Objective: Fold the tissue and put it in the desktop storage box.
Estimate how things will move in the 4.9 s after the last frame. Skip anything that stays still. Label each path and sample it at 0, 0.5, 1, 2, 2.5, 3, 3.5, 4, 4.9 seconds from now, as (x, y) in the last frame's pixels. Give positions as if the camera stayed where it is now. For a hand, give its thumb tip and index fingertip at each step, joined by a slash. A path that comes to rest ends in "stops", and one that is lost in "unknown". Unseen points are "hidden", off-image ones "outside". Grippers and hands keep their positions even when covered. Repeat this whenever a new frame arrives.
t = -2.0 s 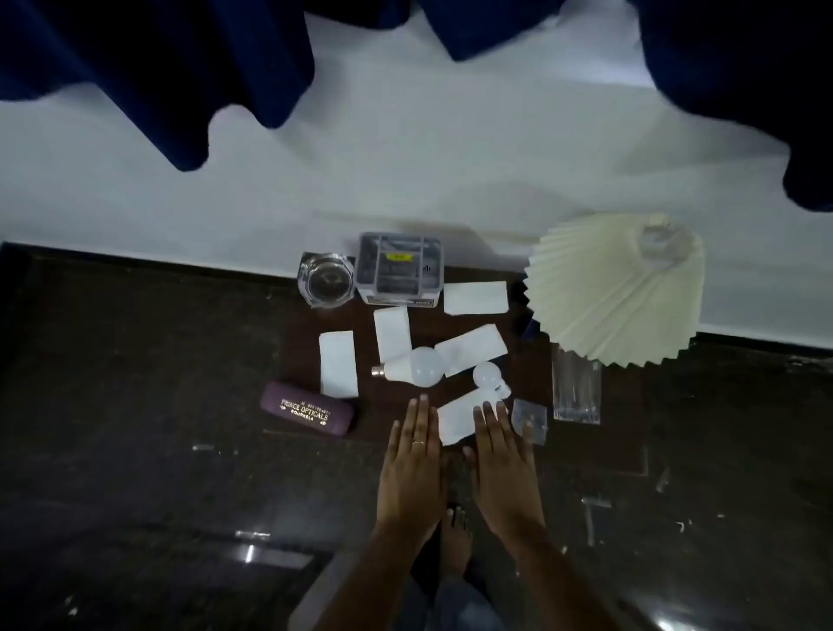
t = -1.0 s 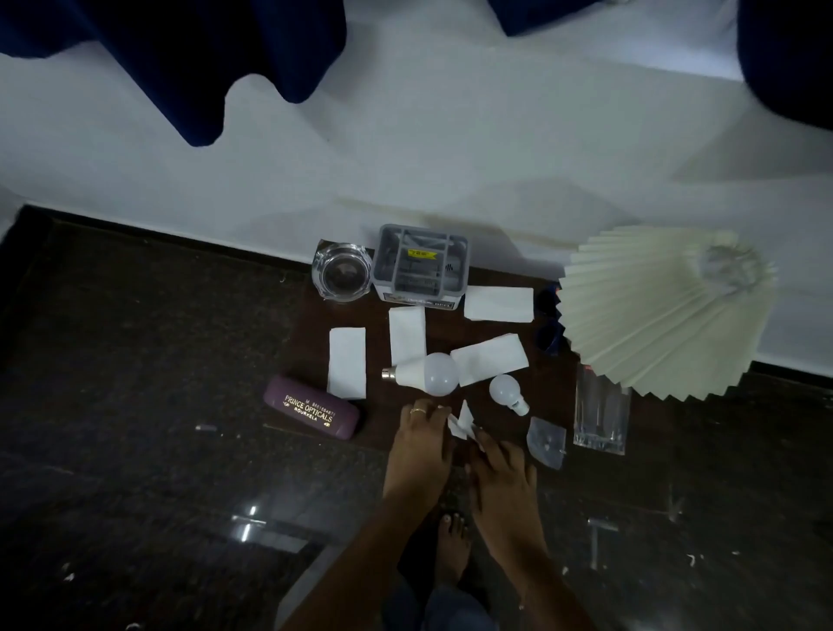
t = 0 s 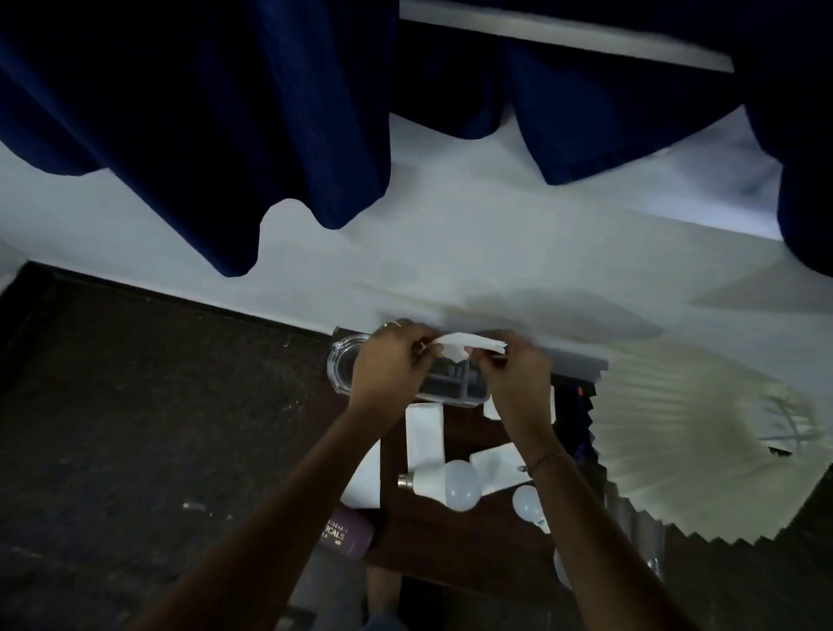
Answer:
white paper tissue: (466, 345) (453, 334) (454, 349) (444, 344) stops
white paper tissue: (366, 481) (366, 481) (366, 481) (358, 465) (351, 459) (363, 402) (404, 345) (408, 361) (414, 363)
left hand: (436, 338)/(436, 328) (429, 333)/(433, 326) (413, 325)/(426, 315) (327, 448)/(337, 431) (342, 444)/(330, 419) (357, 400)/(350, 398) (380, 337)/(402, 334) (375, 326)/(400, 328) (399, 405)/(410, 413)
right hand: (475, 346)/(478, 335) (462, 340)/(458, 331) (481, 354)/(466, 335) (387, 438)/(381, 422) (352, 444)/(369, 412) (385, 398)/(390, 378) (406, 344)/(390, 331) (420, 340)/(410, 330) (428, 421)/(423, 412)

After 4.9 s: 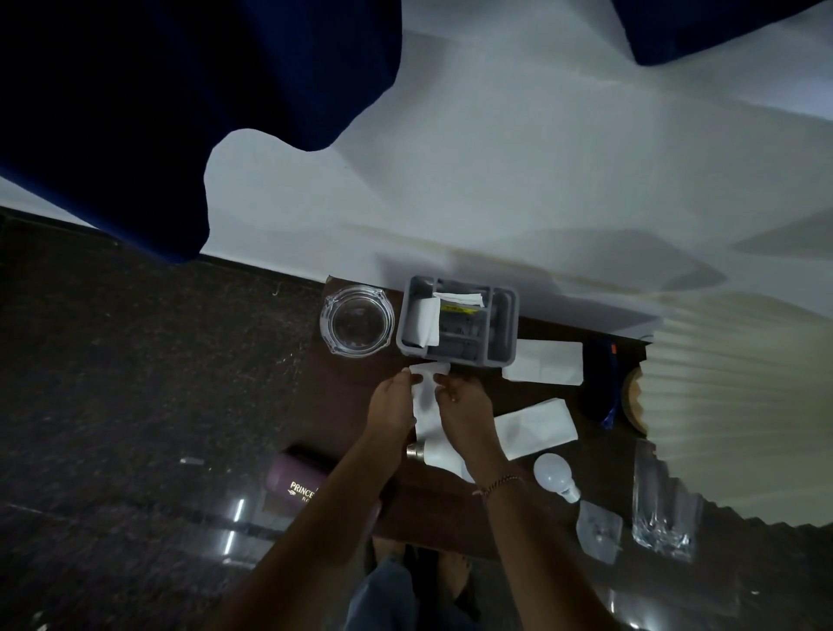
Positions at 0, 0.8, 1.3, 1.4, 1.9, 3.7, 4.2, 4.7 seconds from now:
white paper tissue: (428, 397) (420, 396) (517, 361) (527, 357) (539, 331) (531, 314) stops
white paper tissue: (544, 362) (544, 362) (544, 362) (544, 362) (544, 362) (531, 370) (538, 386) (502, 320)
left hand: (408, 369)/(420, 376) (410, 384)/(404, 383) (516, 378)/(518, 378) (523, 356)/(517, 341) (520, 316)/(522, 302) (528, 390)/(527, 392) (521, 392)/(527, 377) (485, 329)/(486, 307)
right hand: (442, 387)/(435, 375) (443, 394)/(427, 375) (547, 366)/(488, 350) (566, 358)/(499, 332) (566, 325)/(513, 307) (562, 410)/(560, 377) (527, 463)/(532, 412) (506, 346)/(524, 302)

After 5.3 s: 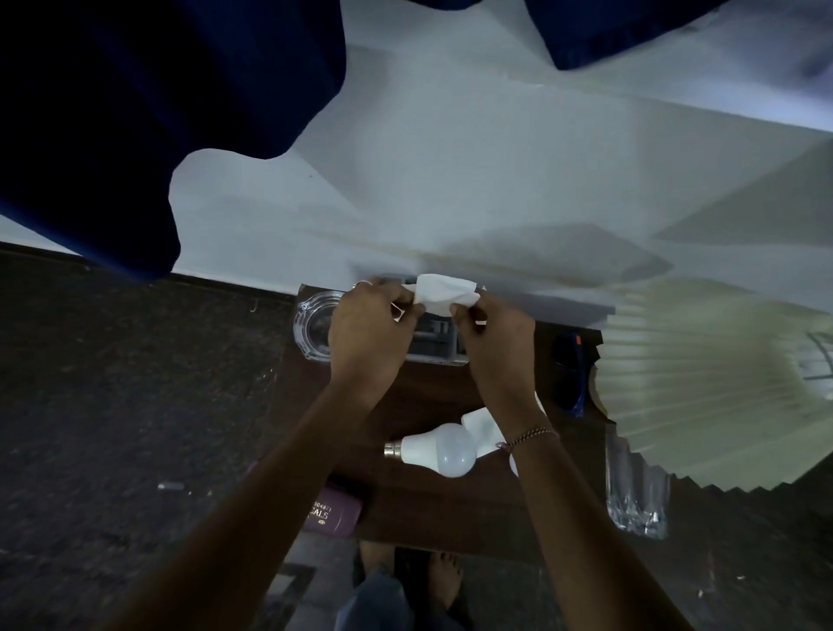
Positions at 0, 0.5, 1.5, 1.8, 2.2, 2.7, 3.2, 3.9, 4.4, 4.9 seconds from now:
white paper tissue: (424, 294) (424, 294) (424, 294) (424, 294) (424, 294) (424, 294) (425, 293) (425, 275) stops
white paper tissue: (487, 303) (487, 303) (487, 303) (487, 303) (487, 303) (487, 303) hidden hidden (475, 316) (489, 313)
white paper tissue: (444, 293) (451, 289) (435, 299) (429, 314) (423, 315) (428, 324) stops
left hand: (418, 299)/(413, 295) (425, 295)/(424, 291) (407, 302)/(404, 301) (409, 305)/(408, 290) (385, 320)/(385, 292) (376, 320)/(374, 298) (398, 300)/(395, 290) (391, 319)/(385, 311) (370, 325)/(369, 313) (392, 360)/(383, 339)
right hand: (460, 303)/(460, 287) (465, 295)/(466, 283) (436, 310)/(447, 291) (442, 315)/(445, 296) (450, 327)/(446, 303) (480, 326)/(476, 301) (438, 302)/(439, 281) (483, 305)/(447, 273) (524, 340)/(495, 301) (546, 383)/(529, 355)

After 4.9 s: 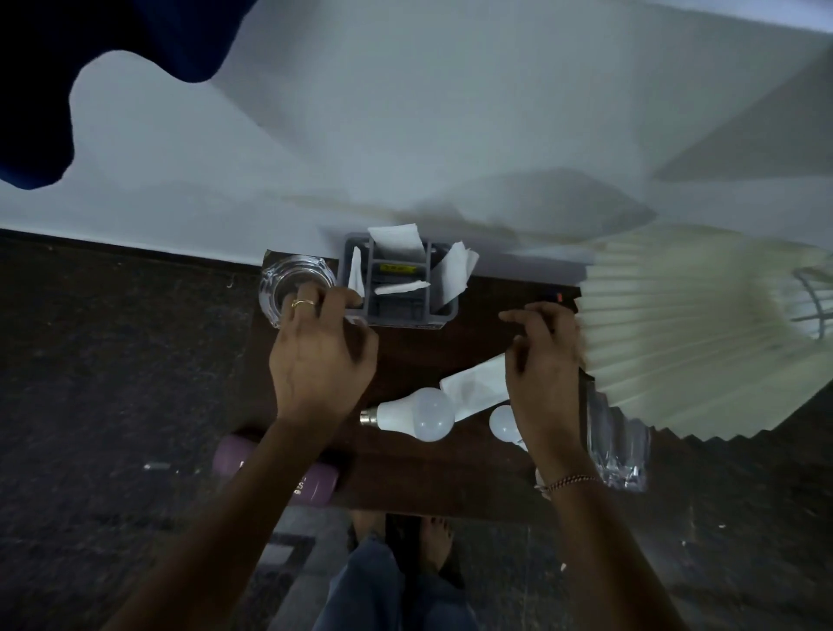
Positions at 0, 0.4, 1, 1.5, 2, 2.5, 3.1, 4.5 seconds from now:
white paper tissue: (476, 386) (476, 386) (492, 385) (493, 374) (482, 345) (426, 288) (402, 290) (395, 314)
left hand: (360, 322)/(350, 302) (461, 373)/(459, 374) (486, 372)/(487, 357) (481, 354)/(480, 356) (451, 353)/(452, 346) (378, 263)/(347, 242) (381, 294)/(370, 292) (383, 254)/(351, 252)
right hand: (526, 341)/(507, 312) (504, 366)/(490, 342) (502, 379)/(496, 356) (499, 371)/(495, 349) (479, 352)/(502, 304) (444, 293)/(440, 253) (416, 286)/(412, 252) (415, 283)/(410, 262)

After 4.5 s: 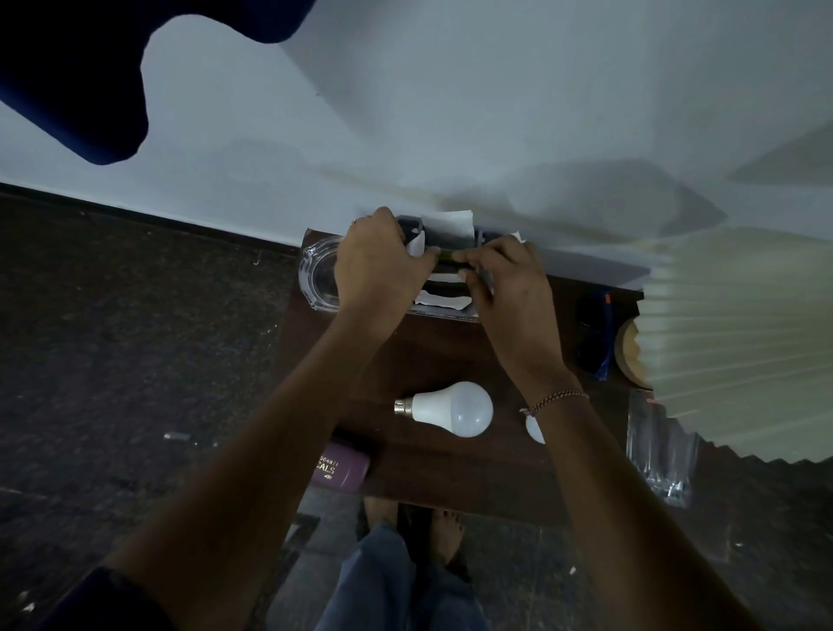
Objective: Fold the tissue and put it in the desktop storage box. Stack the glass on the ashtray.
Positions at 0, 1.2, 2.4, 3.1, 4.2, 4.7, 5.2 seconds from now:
white paper tissue: (416, 243) (388, 257) (395, 267) stops
tall clear drinking glass: (661, 453) (661, 453) (661, 453) (678, 464) (618, 485) (515, 459) (417, 327)
left hand: (435, 239)/(400, 236) (384, 234)/(369, 237) (493, 383)/(496, 378) (663, 466)/(707, 481) unknown
right hand: (467, 272)/(462, 250) (468, 269)/(468, 258) (569, 422)/(552, 393) (732, 507)/(732, 475) (669, 493)/(662, 485) (570, 467)/(577, 456) (436, 301)/(417, 296)

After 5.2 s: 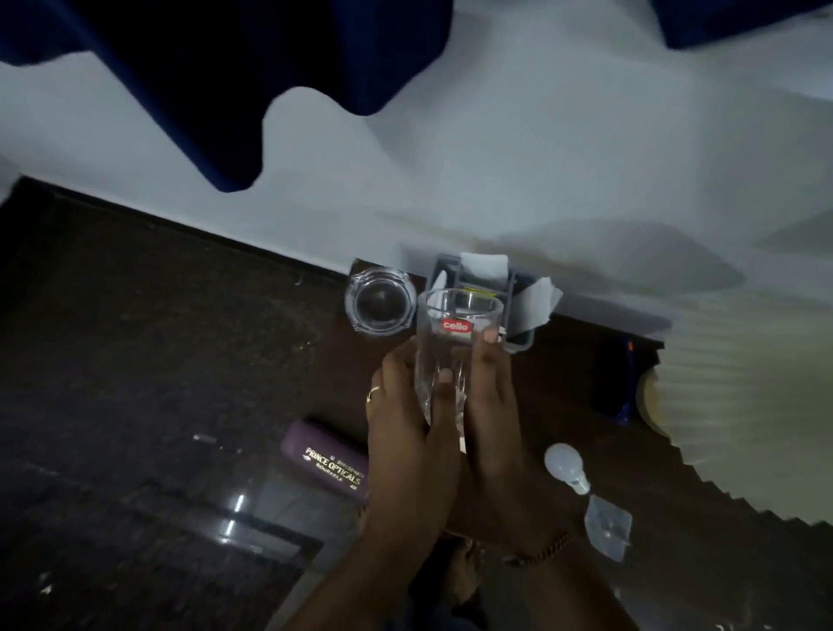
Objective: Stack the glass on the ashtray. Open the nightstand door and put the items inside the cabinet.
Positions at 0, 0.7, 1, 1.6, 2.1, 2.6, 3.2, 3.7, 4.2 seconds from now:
tall clear drinking glass: (456, 354) (356, 265) (377, 253) (384, 278) (383, 283) stops
left hand: (450, 368)/(441, 341) (315, 243)/(313, 264) (348, 224)/(329, 234) (357, 250)/(349, 252) (356, 259)/(349, 262) (356, 245)/(326, 260) (421, 438)/(403, 459) (477, 584)/(484, 617) (479, 525)/(470, 519)
right hand: (479, 333)/(458, 327) (391, 227)/(354, 248) (382, 219)/(392, 227) (397, 262)/(416, 260) (397, 268)/(411, 261) (416, 254)/(429, 239) (483, 444)/(488, 400) (506, 603)/(501, 596) (501, 550)/(525, 548)

